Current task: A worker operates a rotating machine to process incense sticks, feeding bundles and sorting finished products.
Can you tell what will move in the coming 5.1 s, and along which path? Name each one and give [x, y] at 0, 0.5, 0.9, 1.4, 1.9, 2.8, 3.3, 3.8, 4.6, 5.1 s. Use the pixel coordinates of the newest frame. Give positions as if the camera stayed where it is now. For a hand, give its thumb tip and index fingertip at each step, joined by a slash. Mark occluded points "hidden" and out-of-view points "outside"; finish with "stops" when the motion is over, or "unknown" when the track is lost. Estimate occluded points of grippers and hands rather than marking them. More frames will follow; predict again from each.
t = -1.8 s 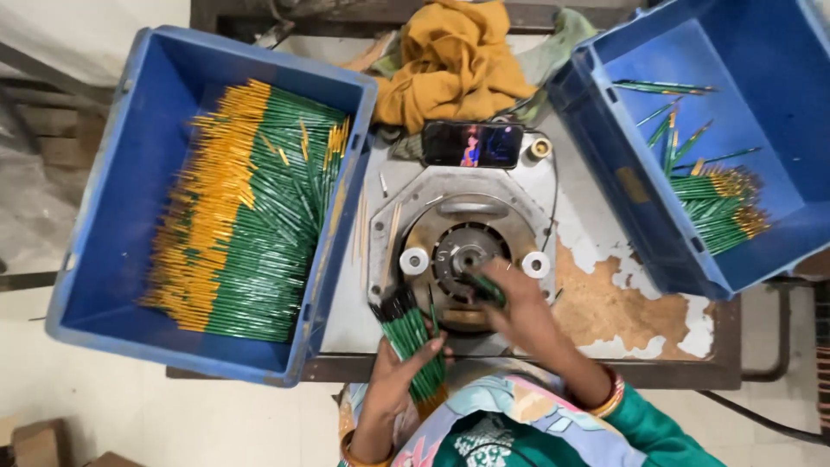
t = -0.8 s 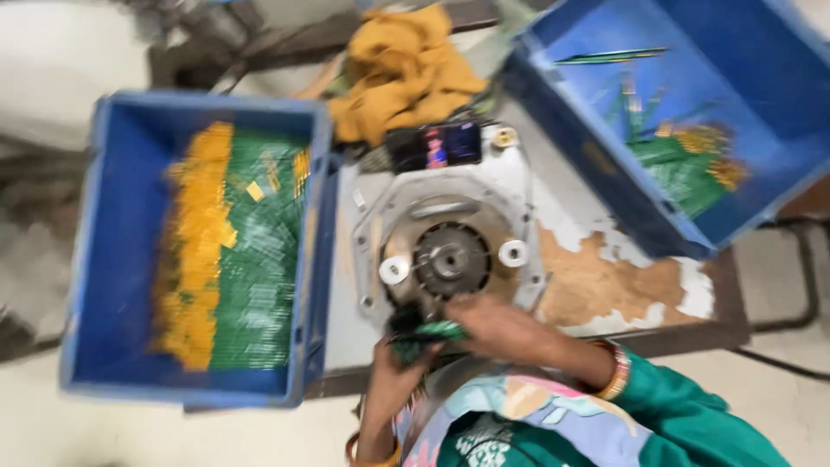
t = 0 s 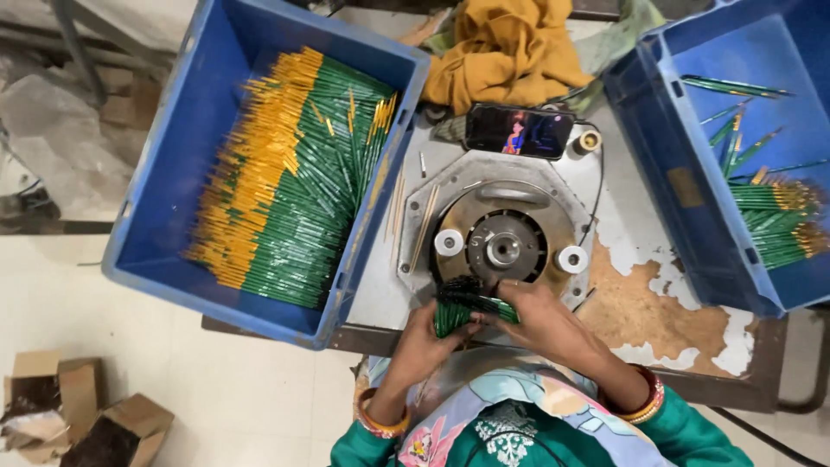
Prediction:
large bundle of green and yellow sticks: [451, 315] [434, 330] [431, 318] [436, 323] [435, 327] [411, 313] [283, 264] [283, 183] [263, 158] [245, 211]
small bunch of green and yellow sticks: [498, 309] [507, 262] [538, 298] [512, 256] [514, 285] [669, 275] hidden hidden [747, 212] [747, 212]
left hand: [470, 325]/[468, 308] [450, 320]/[450, 308] [458, 315]/[456, 300] [459, 325]/[457, 309] [460, 335]/[455, 314] [427, 300]/[421, 294] [315, 246]/[295, 231] [292, 162]/[340, 142] [284, 160]/[289, 139] [257, 205]/[263, 190]
right hand: [486, 314]/[489, 291] [510, 271]/[508, 241] [511, 307]/[511, 283] [515, 266]/[518, 237] [479, 295]/[484, 295] [646, 286]/[647, 257] unknown

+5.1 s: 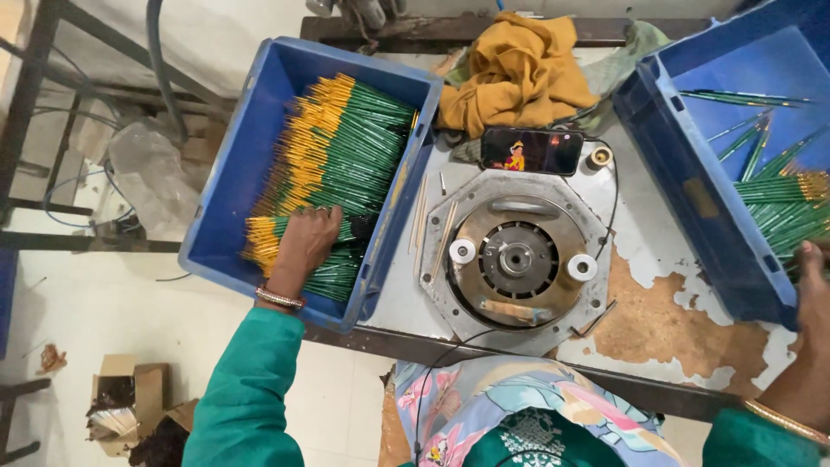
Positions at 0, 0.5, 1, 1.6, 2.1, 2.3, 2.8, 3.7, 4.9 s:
large bundle of green and yellow sticks: [311, 232] [338, 183] [482, 363] [461, 340] [443, 350] [448, 348] [447, 333] [448, 335] [448, 343]
small bunch of green and yellow sticks: hidden hidden hidden [531, 292] [547, 277] [536, 269] [553, 280] [531, 275] [533, 281]
left hand: [321, 228]/[327, 215] [357, 178]/[344, 162] [494, 354]/[494, 319] [483, 331]/[472, 310] [453, 329]/[450, 312] [459, 333]/[454, 313] [468, 330]/[463, 317] [468, 322]/[461, 308] [466, 333]/[461, 315]

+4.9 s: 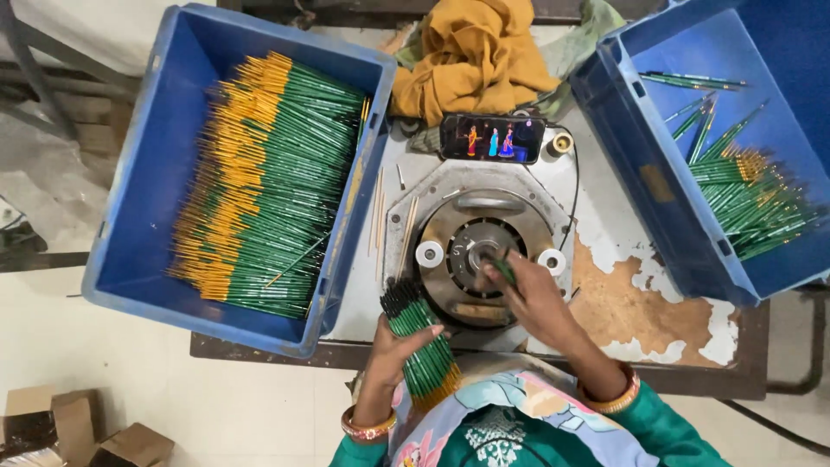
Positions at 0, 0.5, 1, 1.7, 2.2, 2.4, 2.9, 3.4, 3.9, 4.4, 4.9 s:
large bundle of green and yellow sticks: [419, 342] [421, 346] [433, 331] [428, 337] [417, 339] [418, 341] [429, 344] [425, 329] [413, 355] [415, 329] [424, 340]
small bunch of green and yellow sticks: [503, 271] [495, 270] [469, 320] [494, 305] [491, 264] [494, 267] [498, 264] [465, 324] [488, 273] [520, 273] [493, 297]
left hand: [437, 330]/[430, 310] [436, 328]/[430, 313] [456, 335]/[444, 303] [451, 331]/[434, 303] [430, 326]/[424, 308] [434, 333]/[427, 313] [446, 328]/[440, 314] [448, 337]/[444, 313] [428, 337]/[422, 322] [437, 324]/[429, 308] [442, 331]/[433, 308]
right hand: [498, 284]/[485, 260] [513, 279]/[509, 250] [487, 327]/[479, 309] [490, 308]/[477, 286] [510, 277]/[499, 252] [498, 282]/[483, 259] [521, 279]/[510, 249] [475, 332]/[465, 306] [505, 276]/[493, 249] [519, 293]/[512, 264] [492, 309]/[478, 280]

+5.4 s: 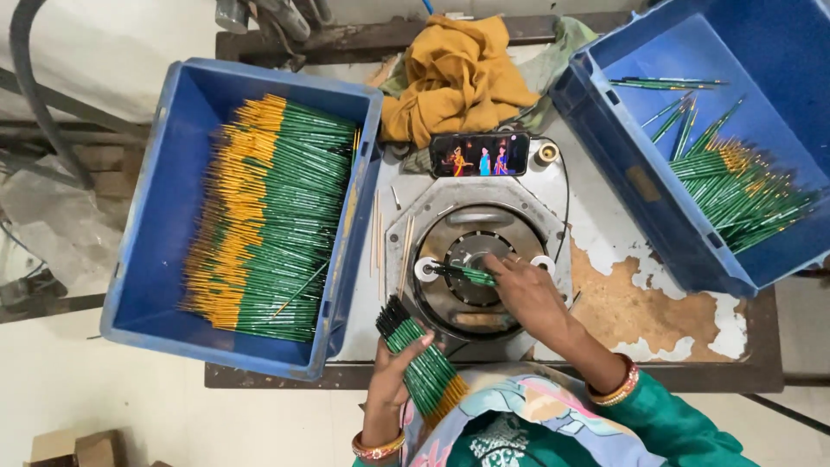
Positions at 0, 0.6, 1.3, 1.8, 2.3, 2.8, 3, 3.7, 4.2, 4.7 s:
large bundle of green and yellow sticks: [420, 358] [426, 353] [433, 352] [426, 358] [432, 357] [433, 354] [431, 348] [434, 351] [447, 359] [448, 361]
small bunch of green and yellow sticks: [481, 276] [520, 286] [485, 322] [493, 274] [487, 278] [476, 314] [509, 304] [511, 272] [505, 277] [503, 278]
left hand: [429, 345]/[423, 330] [448, 348]/[442, 327] [459, 349]/[450, 323] [441, 345]/[435, 331] [452, 342]/[444, 328] [455, 345]/[445, 321] [455, 342]/[448, 321] [451, 345]/[445, 327] [465, 351]/[456, 323] [464, 355]/[453, 325]
right hand: [506, 287]/[491, 261] [512, 301]/[503, 280] [492, 329]/[484, 304] [505, 289]/[487, 264] [520, 289]/[505, 262] [477, 329]/[470, 304] [513, 318]/[499, 300] [484, 300]/[475, 292] [479, 301]/[475, 289] [480, 300]/[468, 286]

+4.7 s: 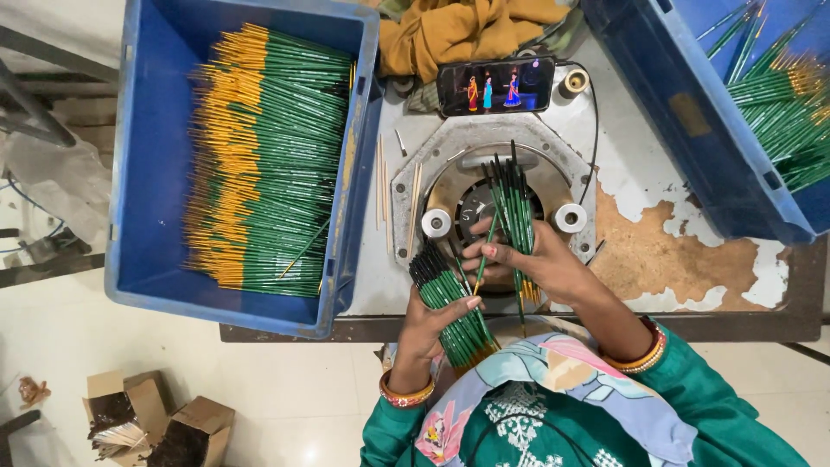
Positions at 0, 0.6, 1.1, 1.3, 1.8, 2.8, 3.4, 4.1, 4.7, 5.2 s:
large bundle of green and yellow sticks: [453, 309] [424, 295] [422, 276] [439, 283] [418, 305] [426, 289] [437, 288] [430, 287] [431, 304] [422, 279]
small bunch of green and yellow sticks: [516, 223] [605, 245] [782, 126] [812, 124] [812, 124] hidden hidden hidden hidden hidden
small bunch of green and yellow sticks: hidden hidden hidden hidden [567, 208] [500, 207] [474, 269] [464, 260] [501, 216] [502, 205]
left hand: [470, 303]/[459, 272] [421, 267]/[422, 264] [426, 261]/[420, 250] [457, 271]/[447, 254] [416, 274]/[417, 267] [445, 280]/[435, 258] [461, 286]/[451, 260] [455, 280]/[439, 256] [436, 284]/[431, 269] [440, 269]/[432, 257]
right hand: [488, 248]/[476, 232] [602, 259]/[590, 235] [788, 125]/[773, 104] [674, 148]/[682, 131] [584, 194]/[575, 199] [522, 222]/[514, 206] [485, 277]/[485, 261] [492, 264]/[470, 237] [513, 225]/[498, 203] [534, 224]/[523, 195]

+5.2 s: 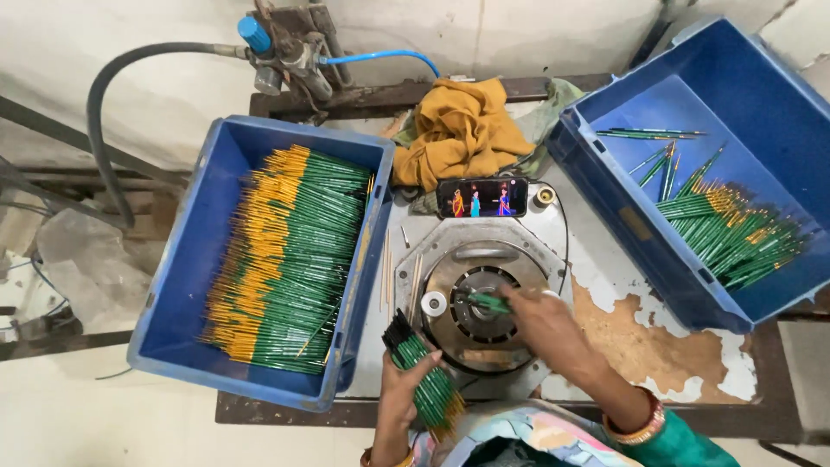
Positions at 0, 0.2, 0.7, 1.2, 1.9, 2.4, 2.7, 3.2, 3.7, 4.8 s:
large bundle of green and yellow sticks: [423, 374] [423, 392] [434, 384] [433, 393] [432, 395] [427, 371] [429, 398] [425, 370] [437, 385] [430, 374]
small bunch of green and yellow sticks: [492, 302] [488, 308] [516, 329] [501, 312] [486, 313] [495, 301] [487, 312] [497, 298] [482, 335] [497, 302]
left hand: [439, 363]/[431, 352] [425, 369]/[422, 360] [452, 369]/[435, 347] [448, 378]/[436, 361] [443, 377]/[434, 363] [446, 362]/[437, 350] [440, 377]/[437, 365] [446, 363]/[438, 348] [457, 375]/[445, 354] [456, 367]/[447, 355]
right hand: [519, 318]/[509, 294] [510, 320]/[495, 296] [505, 341]/[499, 325] [495, 327]/[481, 305] [505, 317]/[490, 296] [521, 315]/[512, 293] [508, 316]/[490, 296] [523, 316]/[513, 292] [485, 348]/[476, 324] [521, 319]/[515, 297]

